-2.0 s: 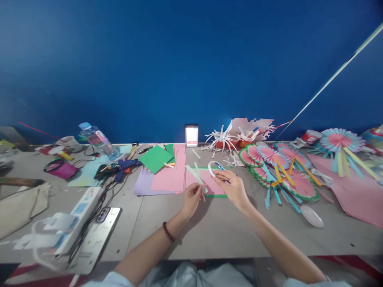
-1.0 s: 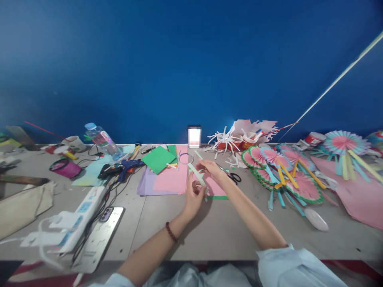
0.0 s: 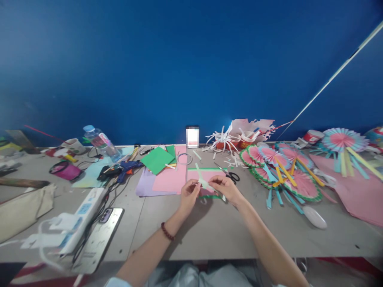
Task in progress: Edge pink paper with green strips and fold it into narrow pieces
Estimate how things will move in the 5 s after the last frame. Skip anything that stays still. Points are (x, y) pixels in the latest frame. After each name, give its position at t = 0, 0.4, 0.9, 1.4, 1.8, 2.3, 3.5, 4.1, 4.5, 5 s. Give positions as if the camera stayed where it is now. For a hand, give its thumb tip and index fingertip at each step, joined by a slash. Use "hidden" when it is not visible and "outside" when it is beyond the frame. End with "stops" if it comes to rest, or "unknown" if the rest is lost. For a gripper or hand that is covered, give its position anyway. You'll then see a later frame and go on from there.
light green paper strip: (207, 186) (207, 186) (205, 188) (205, 189) (206, 187) (198, 176) (197, 182) (205, 189) (222, 206) (212, 200)
white tape backing strip: hidden hidden hidden hidden (213, 184) (224, 172) (207, 156) stops
left hand: (202, 183)/(201, 187) (202, 183)/(201, 186) (204, 185)/(204, 187) (204, 187)/(206, 190) (204, 186)/(205, 190) (191, 179)/(191, 183) (191, 179)/(191, 184) (201, 186)/(202, 189) (201, 194)/(203, 195) (196, 213)/(198, 203)
right hand: (209, 183)/(209, 184) (209, 182)/(208, 181) (207, 185)/(203, 185) (207, 185)/(204, 188) (210, 183)/(209, 185) (236, 169)/(235, 172) (210, 159)/(203, 154) (204, 179)/(205, 200) (216, 204)/(215, 207) (202, 194)/(207, 198)

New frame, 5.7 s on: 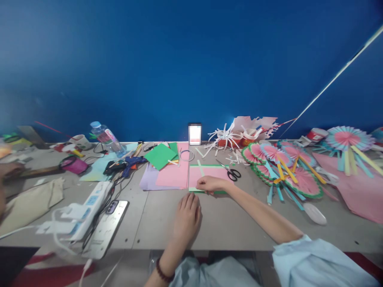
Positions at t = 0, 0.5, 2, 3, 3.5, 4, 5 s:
left hand: (196, 208)/(199, 198) (197, 208)/(198, 198) (190, 202)/(192, 192) (192, 203)/(196, 191) (191, 204)/(195, 190) (195, 203)/(197, 188) (198, 202)/(198, 189)
right hand: (196, 190)/(203, 190) (197, 190)/(204, 191) (198, 190)/(204, 191) (198, 191)/(204, 193) (206, 191)/(206, 190) (211, 188)/(209, 186) (210, 189)/(209, 187)

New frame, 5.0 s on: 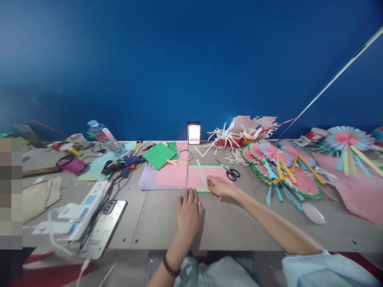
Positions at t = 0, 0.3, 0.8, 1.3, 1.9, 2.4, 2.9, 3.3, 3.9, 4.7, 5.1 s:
left hand: (197, 202)/(197, 189) (197, 202)/(197, 190) (198, 202)/(198, 190) (198, 202)/(199, 190) (206, 204)/(204, 189) (204, 203)/(204, 189) (203, 205)/(205, 189) (203, 204)/(205, 190) (199, 204)/(197, 190) (205, 182)/(204, 175) (205, 181)/(204, 177)
right hand: (209, 189)/(208, 186) (210, 189)/(208, 186) (210, 189)/(208, 187) (209, 189)/(207, 187) (212, 189)/(211, 188) (212, 190)/(212, 188) (223, 188)/(224, 188) (213, 203)/(206, 190) (226, 204)/(219, 190) (225, 204)/(218, 196) (225, 203)/(219, 198)

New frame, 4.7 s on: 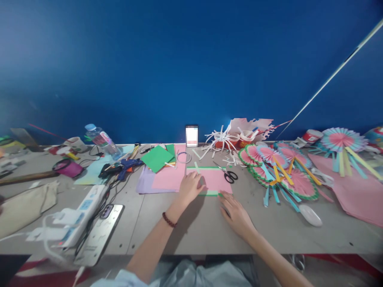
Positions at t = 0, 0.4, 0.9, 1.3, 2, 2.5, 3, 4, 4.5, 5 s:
roll of double-sided tape: (184, 158) (184, 158) (184, 158) (184, 158) (184, 158) (183, 158) (208, 163) (208, 170) hidden hidden
light green paper strip: (198, 170) (199, 173) (206, 183) (210, 180) (195, 169) (189, 165) (192, 171) (198, 172) (193, 171) (188, 167)
left hand: (202, 185)/(201, 178) (202, 184)/(202, 179) (211, 187)/(212, 181) (214, 193)/(214, 185) (194, 172)/(199, 172) (192, 170)/(194, 176) (197, 173)/(197, 179) (207, 185)/(210, 184) (201, 179)/(204, 183) (194, 172)/(194, 176)
right hand: (222, 207)/(216, 199) (222, 207)/(216, 201) (216, 180)/(214, 176) (213, 171)/(211, 167) (198, 158)/(193, 156) (189, 161)/(188, 163) (208, 165)/(208, 164) (209, 180)/(206, 172) unknown

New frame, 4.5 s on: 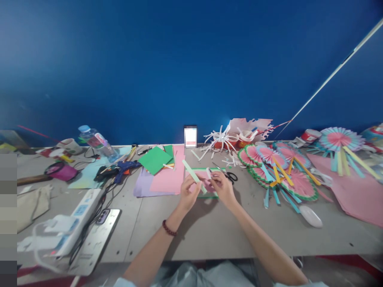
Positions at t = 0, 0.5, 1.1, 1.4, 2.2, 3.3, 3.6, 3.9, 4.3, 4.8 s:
left hand: (201, 182)/(204, 185) (193, 174)/(194, 178) (195, 175)/(199, 176) (199, 177)/(203, 178) (200, 177)/(204, 180) (205, 180)/(205, 182) (204, 179)/(203, 181) (202, 178)/(202, 180) (200, 178)/(201, 179) (207, 182)/(205, 182)

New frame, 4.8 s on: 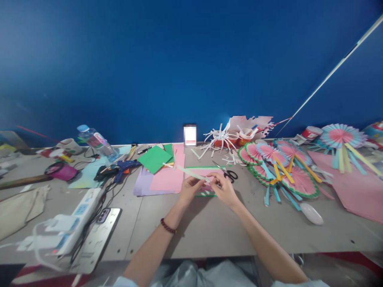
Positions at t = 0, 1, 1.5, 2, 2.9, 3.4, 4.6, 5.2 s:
light green paper strip: (194, 174) (198, 173) (198, 173) (202, 175) (199, 175) (195, 173) (193, 173) (198, 175)
left hand: (207, 180)/(205, 181) (205, 179)/(203, 183) (205, 180)/(203, 183) (204, 178)/(204, 182) (207, 182)/(205, 182) (199, 175)/(202, 176) (195, 173)/(199, 182) (204, 180)/(204, 182)

